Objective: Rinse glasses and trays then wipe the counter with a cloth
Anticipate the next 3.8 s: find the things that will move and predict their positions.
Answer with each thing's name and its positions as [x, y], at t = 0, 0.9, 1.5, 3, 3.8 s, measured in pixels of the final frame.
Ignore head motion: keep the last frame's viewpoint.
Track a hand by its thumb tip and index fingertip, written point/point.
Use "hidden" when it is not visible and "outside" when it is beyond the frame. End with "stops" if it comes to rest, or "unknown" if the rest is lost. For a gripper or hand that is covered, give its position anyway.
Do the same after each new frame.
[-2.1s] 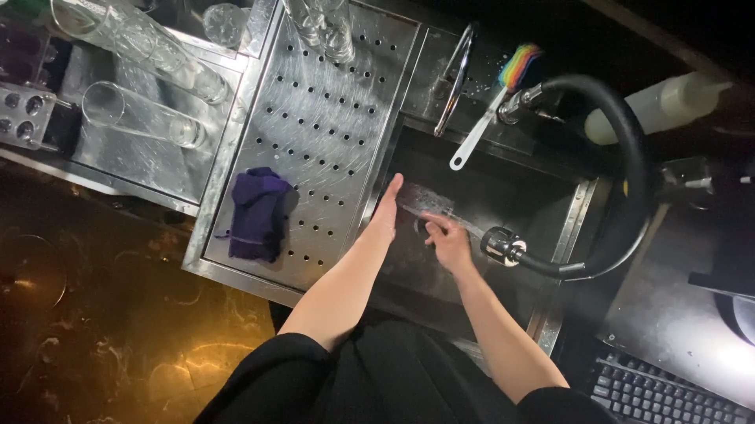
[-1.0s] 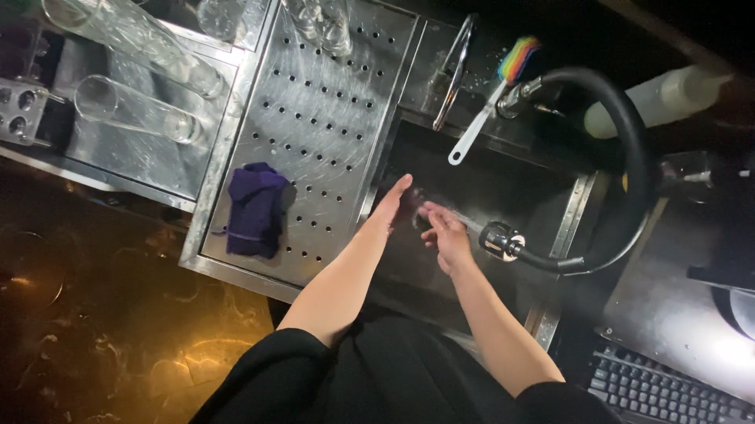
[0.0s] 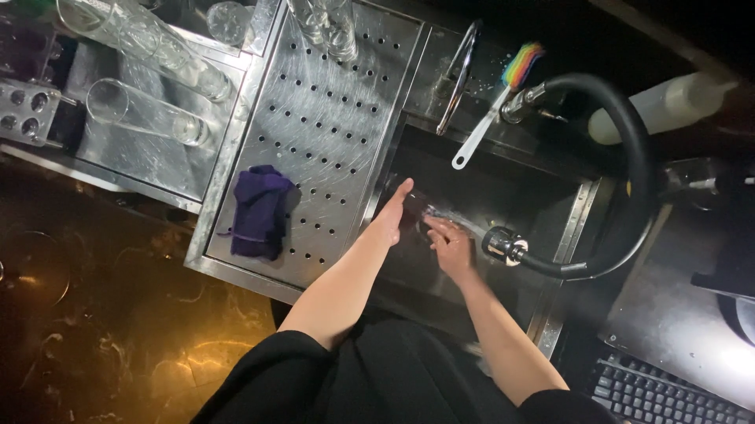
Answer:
tall clear glass: [418, 206] [407, 164] [385, 87] [363, 45] [363, 45]
tall clear glass: [147, 114] [147, 114] [147, 114] [385, 208] [423, 226]
left hand: [401, 185]/[404, 200] [415, 180]/[385, 142] [356, 82]/[370, 101] [357, 209]/[364, 219] [434, 236]/[427, 210]
right hand: [428, 229]/[424, 219] [427, 231]/[434, 222] [432, 230]/[431, 225] [415, 238]/[427, 210] [448, 196]/[440, 190]

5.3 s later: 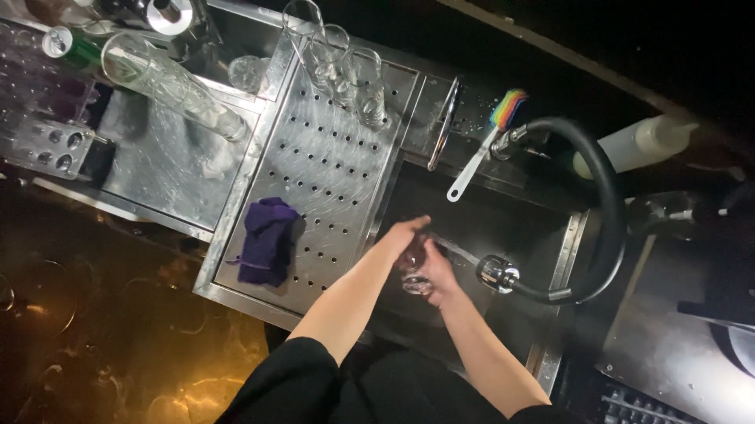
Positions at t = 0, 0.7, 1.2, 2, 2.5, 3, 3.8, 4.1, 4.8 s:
tall clear glass: [415, 264] [432, 253] [432, 249] [429, 252] [425, 241] [437, 241] [419, 241] [421, 239] [423, 247]
left hand: [425, 234]/[438, 229] [439, 213]/[434, 230] [442, 208]/[431, 225] [442, 221]/[439, 221] [442, 211]/[420, 209] [448, 246]/[435, 218] [411, 251]/[414, 247] [418, 240]/[420, 245] [403, 239]/[408, 247]
right hand: [428, 233]/[406, 244] [439, 238]/[424, 253] [440, 251]/[424, 264] [430, 252]/[421, 262] [405, 261]/[415, 249] [418, 252]/[428, 245] [422, 248]/[447, 225] [426, 239]/[433, 241] [428, 248]/[429, 247]

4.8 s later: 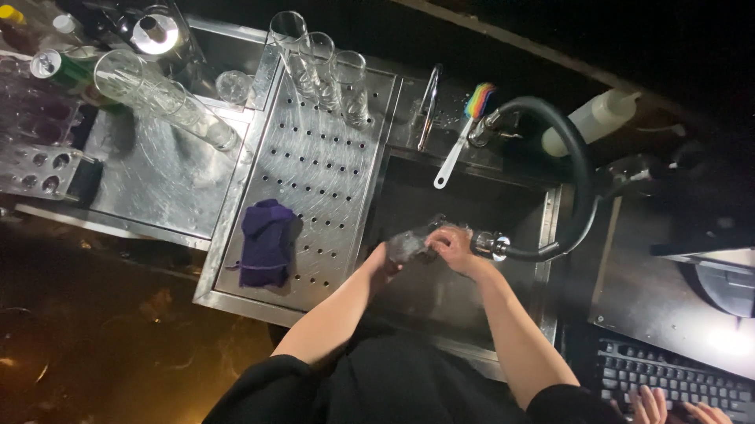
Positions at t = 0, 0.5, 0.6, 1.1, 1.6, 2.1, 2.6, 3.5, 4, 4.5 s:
left hand: [398, 238]/[403, 246] [398, 239]/[401, 246] [412, 259]/[400, 235] [393, 235]/[388, 247] [395, 241]/[404, 247] [402, 249]/[409, 256] [391, 241]/[399, 249] [391, 240]/[396, 239] stops
right hand: [426, 239]/[426, 239] [426, 241]/[426, 242] [428, 237]/[431, 237] [437, 229]/[434, 239] [438, 227]/[453, 213] [447, 222]/[451, 216] [448, 226]/[455, 222] [438, 227]/[448, 222] [428, 237]/[437, 247] [427, 239]/[438, 244]

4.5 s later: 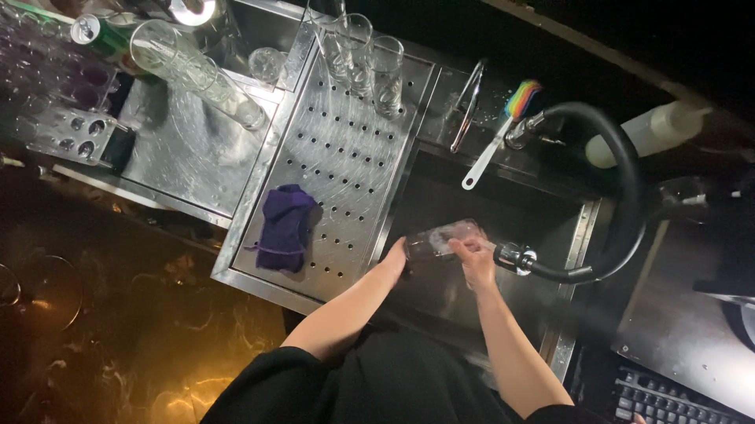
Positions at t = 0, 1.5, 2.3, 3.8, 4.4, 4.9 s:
left hand: [410, 230]/[417, 238] [414, 241]/[422, 238] [452, 243]/[435, 237] [418, 239]/[423, 248] [428, 255]/[413, 237] [428, 255]/[412, 221]
right hand: [449, 239]/[460, 245] [469, 229]/[484, 221] [457, 219]/[457, 226] [456, 243]/[485, 224] [470, 229]/[473, 230] [462, 239]/[462, 231]

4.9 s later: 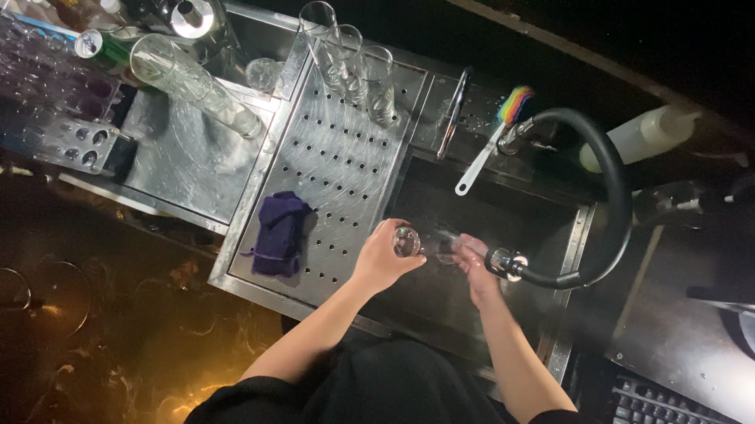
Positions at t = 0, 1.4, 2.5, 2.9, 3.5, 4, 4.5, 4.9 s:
tall clear glass: [427, 244] [387, 233] [341, 109] stops
tall clear glass: [226, 107] [226, 107] [235, 115] [233, 167] [448, 256] [465, 246] [447, 255] [444, 240]
left hand: [423, 262]/[408, 228] [371, 232]/[389, 218] [255, 117]/[243, 98] [247, 174]/[236, 186] [447, 271]/[437, 268] [475, 255]/[482, 217] [421, 243]/[425, 241] [420, 225]/[427, 235]
right hand: [460, 245]/[461, 237] [406, 250]/[408, 243] [414, 244]/[409, 240] [410, 253]/[408, 244] [435, 290]/[470, 244] [455, 257]/[459, 253] [447, 255]/[473, 235] [449, 240]/[471, 227]

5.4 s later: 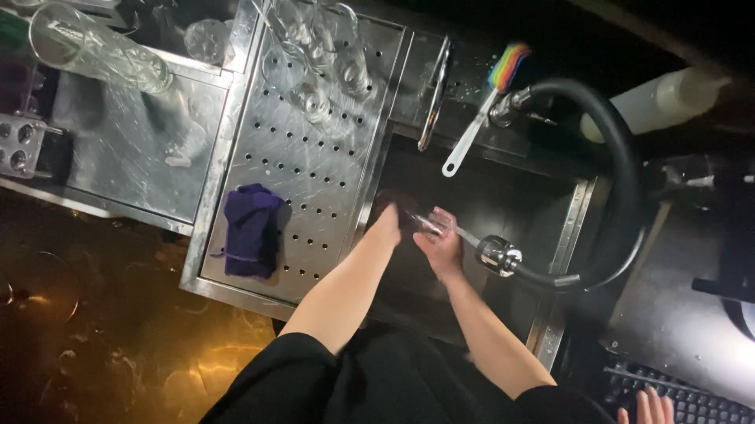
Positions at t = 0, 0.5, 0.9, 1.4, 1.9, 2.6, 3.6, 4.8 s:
tall clear glass: [419, 218] [418, 216] [424, 222] [428, 222] [423, 221] [430, 212] [422, 220] [416, 197]
left hand: [408, 191]/[414, 198] [421, 177]/[425, 187] [432, 191]/[431, 191] [426, 168]/[422, 181] [421, 170]/[416, 187] [436, 185]/[431, 201] [423, 189]/[419, 196] [430, 177]/[425, 195]
right hand: [413, 235]/[437, 209] [432, 234]/[413, 236] [429, 235]/[425, 242] [442, 237]/[422, 245] [434, 244]/[426, 248] [447, 228]/[442, 201] [413, 240]/[438, 219] [440, 210]/[429, 206]

